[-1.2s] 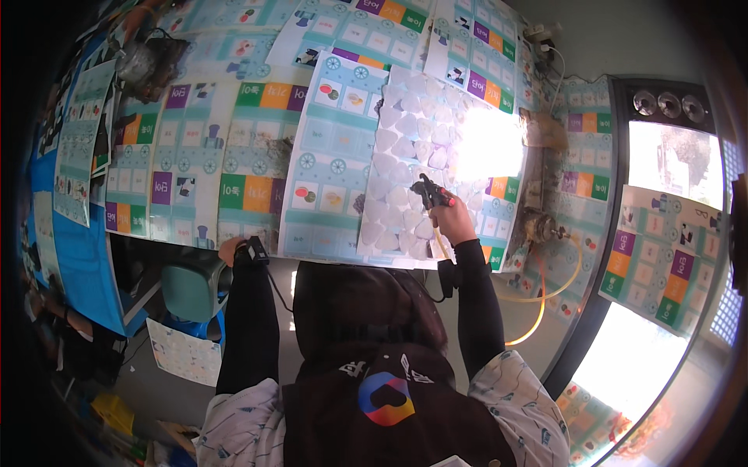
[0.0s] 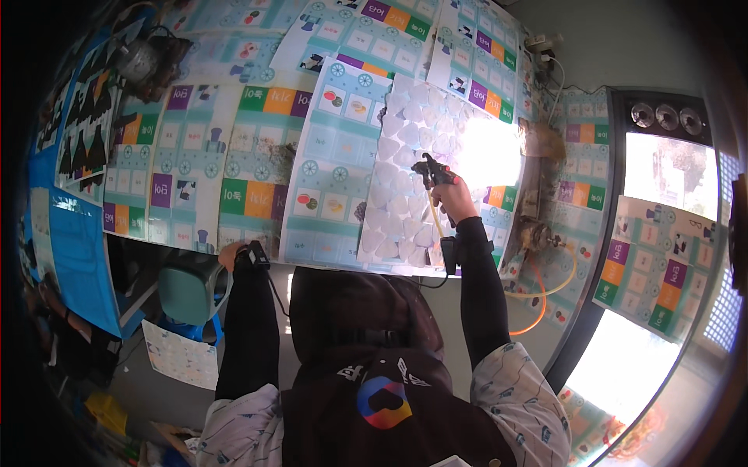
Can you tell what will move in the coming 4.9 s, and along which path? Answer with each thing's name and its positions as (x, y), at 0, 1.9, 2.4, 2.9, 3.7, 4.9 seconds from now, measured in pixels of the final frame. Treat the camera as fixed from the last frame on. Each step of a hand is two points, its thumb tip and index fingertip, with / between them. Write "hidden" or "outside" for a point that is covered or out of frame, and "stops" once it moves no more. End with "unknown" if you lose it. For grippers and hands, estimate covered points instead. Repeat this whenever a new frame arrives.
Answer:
black spray gun with yellow hose: (432, 173) (443, 115) (451, 128) (469, 134) (447, 99) (433, 86)
teal sheet printed with fruit trains: hidden hidden (216, 86) (241, 116) (237, 122) (237, 122)
left hand: (239, 244)/(242, 246) (246, 248)/(240, 250) (243, 247)/(240, 251) (224, 241)/(212, 246) (265, 245)/(256, 251) (263, 241)/(262, 248)
right hand: (438, 190)/(433, 184) (444, 131)/(442, 133) (447, 138)/(444, 135) (469, 151)/(462, 145) (447, 115)/(445, 114) (435, 100)/(434, 105)

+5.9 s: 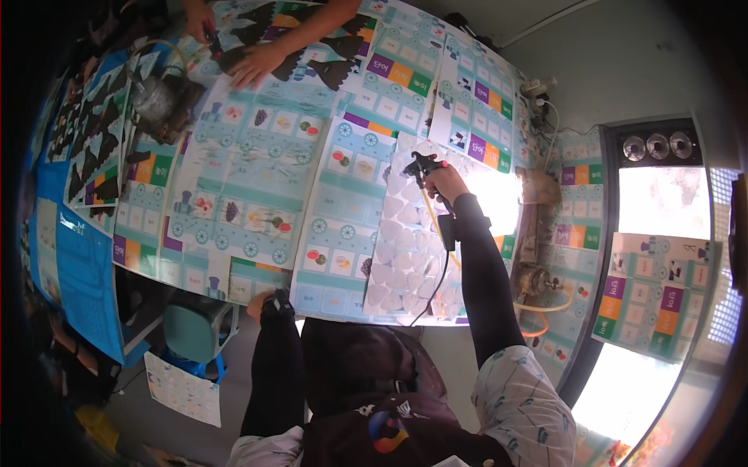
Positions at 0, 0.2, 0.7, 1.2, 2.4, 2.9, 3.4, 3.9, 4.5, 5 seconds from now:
black spray gun with yellow hose: (422, 166) (428, 161) (431, 160) (420, 187) (422, 210) (426, 237) (419, 236) (418, 260) (389, 257) (422, 270)
left hand: (277, 294)/(271, 298) (275, 294)/(271, 298) (277, 292)/(272, 295) (275, 289)/(272, 295) (272, 287)/(273, 293) (281, 289)/(273, 293) (277, 290)/(271, 294) (270, 284)/(270, 291) (245, 313)/(247, 316) (75, 310)/(104, 293)
right hand: (428, 180)/(426, 182) (430, 178)/(427, 179) (432, 180)/(430, 181) (427, 205)/(424, 204) (426, 224)/(422, 226) (431, 252)/(428, 251) (424, 252)/(422, 251) (422, 275)/(422, 272) (398, 272)/(395, 270) (430, 287)/(421, 275)

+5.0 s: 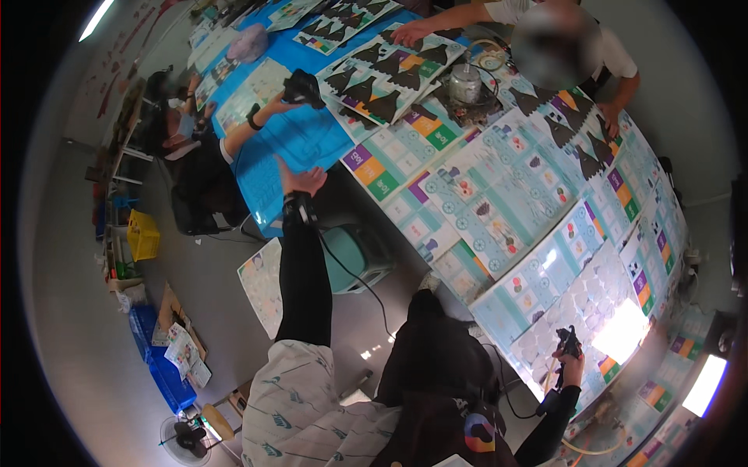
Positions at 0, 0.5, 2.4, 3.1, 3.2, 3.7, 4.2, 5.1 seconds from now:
black spray gun with yellow hose: (568, 342) (579, 368) (582, 342) (581, 352) (580, 349) (578, 354) (577, 344) (552, 348)
stack of dark scalloped cutouts: (303, 89) (352, 125) (520, 140) (520, 140) (520, 140) (520, 140) hidden hidden
stack of dark scalloped cutouts: hidden hidden (337, 144) (330, 143) (325, 142) (530, 131) (530, 148) (530, 148)
left hand: (278, 155)/(308, 171) (338, 120)/(352, 124) (344, 153)/(331, 147) (334, 150)/(319, 155) (329, 144)/(314, 150) (528, 129)/(524, 134) (459, 183)/(444, 180) (427, 262)/(415, 234)
right hand: (565, 357)/(563, 346) (568, 380)/(577, 363) (579, 356)/(582, 339) (575, 370)/(580, 357) (574, 368)/(575, 352) (568, 373)/(574, 356) (570, 359)/(574, 350) (546, 359)/(548, 353)

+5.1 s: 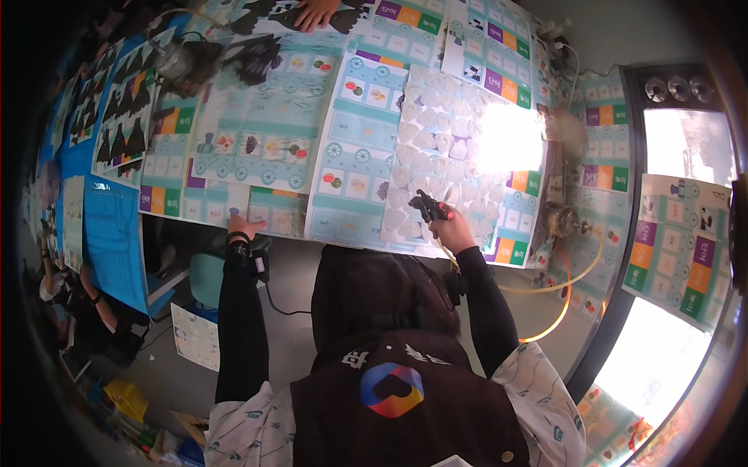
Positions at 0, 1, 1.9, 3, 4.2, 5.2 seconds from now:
black spray gun with yellow hose: (429, 208) (422, 229) (449, 217) (503, 217) hidden hidden
sheet covered with white cutouts: (456, 166) (456, 166) (456, 166) (436, 150) (437, 145) (243, 262)
left hand: (262, 223)/(236, 210) (265, 220)/(246, 215) (316, 252)/(313, 250) (335, 340)/(326, 333) outside outside/(298, 453)
right hand: (433, 222)/(431, 215) (427, 246)/(426, 235) (453, 234)/(453, 221) (461, 224)/(462, 221) (496, 224)/(497, 206) (334, 234)/(317, 223)

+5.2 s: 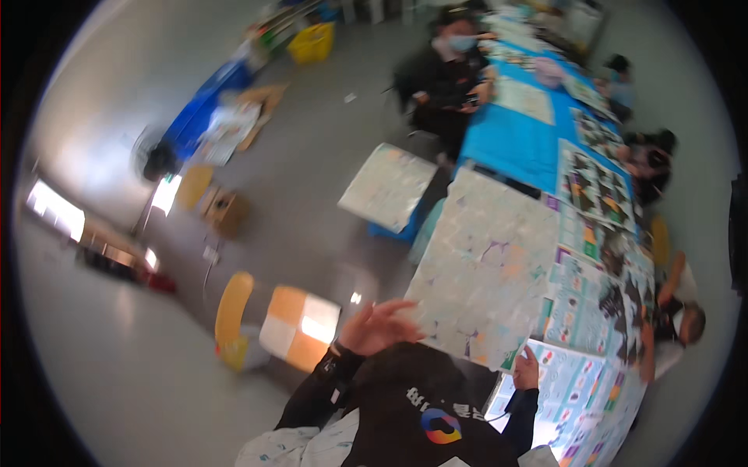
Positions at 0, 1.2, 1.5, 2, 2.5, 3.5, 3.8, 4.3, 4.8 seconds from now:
sheet covered with white cutouts: (482, 269) (308, 242) (299, 233) (287, 247) (297, 224) (301, 141) (301, 138) (304, 144) (315, 134)
left hand: (371, 309)/(414, 301) (299, 318)/(293, 305) (278, 317)/(275, 308) (281, 326)/(272, 314) (292, 311)/(281, 298) (277, 210)/(273, 202) (283, 207)/(278, 199) (285, 213)/(279, 206) (286, 208)/(283, 201)
right hand: (517, 358)/(521, 345) (370, 302)/(372, 281) (382, 325)/(412, 274) (488, 279)/(449, 298) (461, 305)/(462, 299) (603, 218)/(572, 214) (607, 221)/(575, 222) (507, 197)/(526, 170) (541, 122)/(559, 98)

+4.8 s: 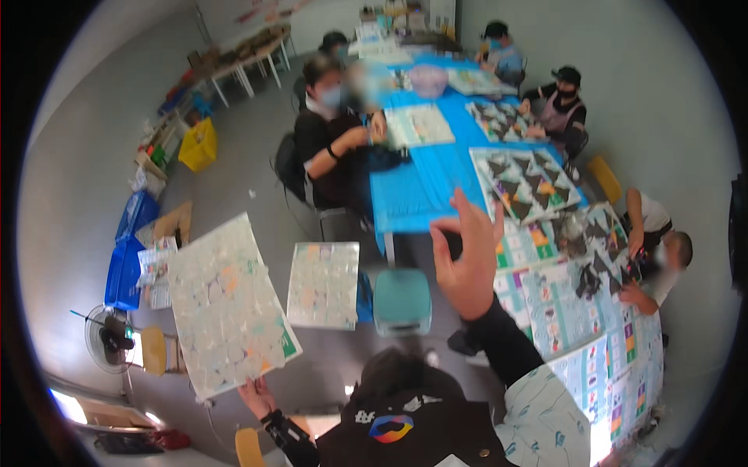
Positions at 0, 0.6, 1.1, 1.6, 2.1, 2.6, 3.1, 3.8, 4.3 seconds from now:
left hand: (246, 379)/(240, 372) (256, 368)/(247, 360) (250, 386)/(244, 378) (247, 381)/(237, 372) (246, 380)/(238, 371) (248, 381)/(240, 372) (251, 386)/(243, 378) stops
right hand: (445, 233)/(458, 195) (396, 415)/(352, 385) (442, 276)/(464, 241) (492, 328)/(480, 278) (423, 334)/(416, 324) (437, 336)/(432, 329) (440, 331)/(439, 322) (459, 316)/(457, 307) (446, 323)/(446, 313)

